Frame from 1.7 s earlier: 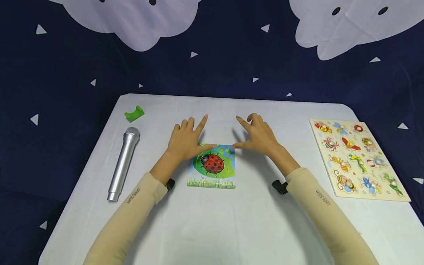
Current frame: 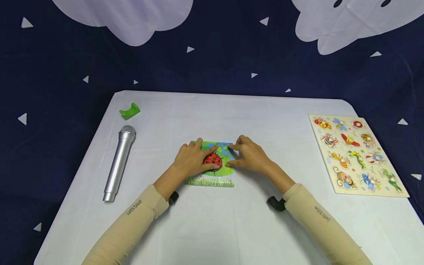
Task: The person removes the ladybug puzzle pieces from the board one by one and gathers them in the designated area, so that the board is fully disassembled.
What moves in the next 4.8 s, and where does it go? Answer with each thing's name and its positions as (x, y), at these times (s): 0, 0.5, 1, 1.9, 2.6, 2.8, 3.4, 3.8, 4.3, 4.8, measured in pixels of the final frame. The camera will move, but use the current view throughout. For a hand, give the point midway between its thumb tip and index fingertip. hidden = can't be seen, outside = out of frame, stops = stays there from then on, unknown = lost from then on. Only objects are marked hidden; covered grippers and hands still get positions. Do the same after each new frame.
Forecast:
blue and green corner puzzle piece: (225, 150) (225, 150) (225, 150) (225, 150) (226, 150) (226, 150) (225, 149) (229, 149) (262, 150) (288, 149)
right hand: (228, 156) (228, 156) (228, 155) (227, 153) (227, 153) (227, 153) (225, 153) (232, 151) (265, 152) (291, 151)

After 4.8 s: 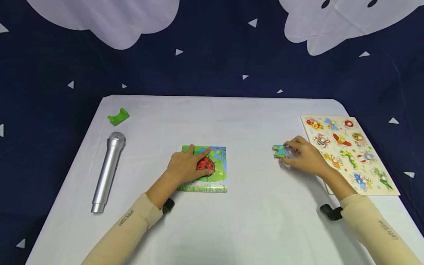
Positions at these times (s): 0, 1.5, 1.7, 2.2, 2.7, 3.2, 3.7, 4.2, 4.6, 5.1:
left hand: (213, 161) (193, 161) stops
right hand: (284, 153) (241, 155) (230, 156) (208, 159) stops

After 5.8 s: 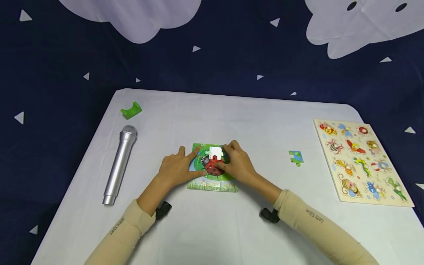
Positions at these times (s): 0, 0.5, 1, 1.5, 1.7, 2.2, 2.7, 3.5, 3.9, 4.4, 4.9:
blue, green and red edge puzzle piece: (215, 152) (215, 153) (215, 153) (215, 152) (215, 152) (215, 151) (215, 151) (216, 152) (223, 151) (259, 154) (272, 155)
right hand: (219, 156) (217, 157) (217, 156) (216, 159) (217, 156) (219, 155) (219, 154) (219, 153) (227, 152) (264, 157) (277, 157)

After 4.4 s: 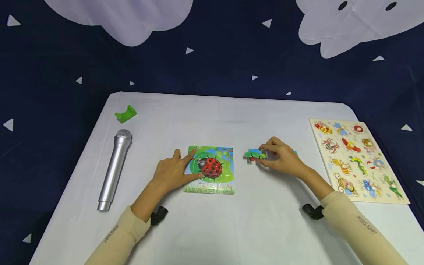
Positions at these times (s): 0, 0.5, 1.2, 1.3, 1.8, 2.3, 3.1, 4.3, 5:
blue, green and red edge puzzle piece: (254, 155) (268, 155) stops
right hand: (260, 158) (273, 158) (269, 155) (265, 154) (226, 156) (204, 161) (203, 160) (200, 157) (203, 156)

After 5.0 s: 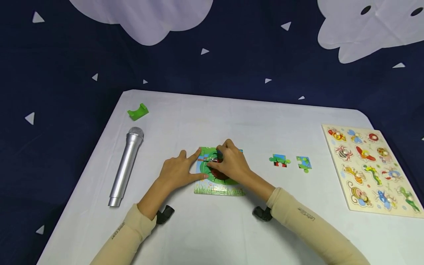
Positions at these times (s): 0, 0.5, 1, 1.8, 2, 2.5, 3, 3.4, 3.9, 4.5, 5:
green corner puzzle piece with ladybug eye: (209, 154) (239, 154) (257, 155) (258, 156) stops
left hand: (205, 163) (205, 163) (205, 163) (205, 163) (205, 163) (221, 175) (224, 177) stops
right hand: (213, 158) (241, 156) (260, 158) (260, 158) (254, 162) (237, 172) stops

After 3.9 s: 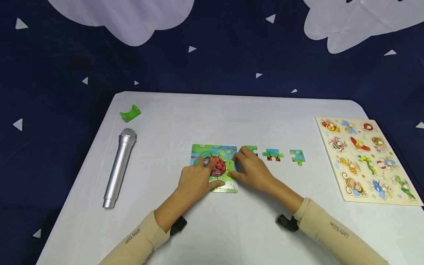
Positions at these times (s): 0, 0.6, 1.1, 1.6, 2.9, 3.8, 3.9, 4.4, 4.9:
red and light green edge puzzle piece: (226, 166) (226, 167) (226, 166) (227, 166) (299, 175) stops
left hand: (219, 173) (220, 173) (219, 174) (219, 173) (219, 174) (214, 172) (211, 172) stops
right hand: (232, 169) (231, 169) (232, 169) (233, 169) (304, 177) (290, 170) (281, 170) (234, 169) (216, 167)

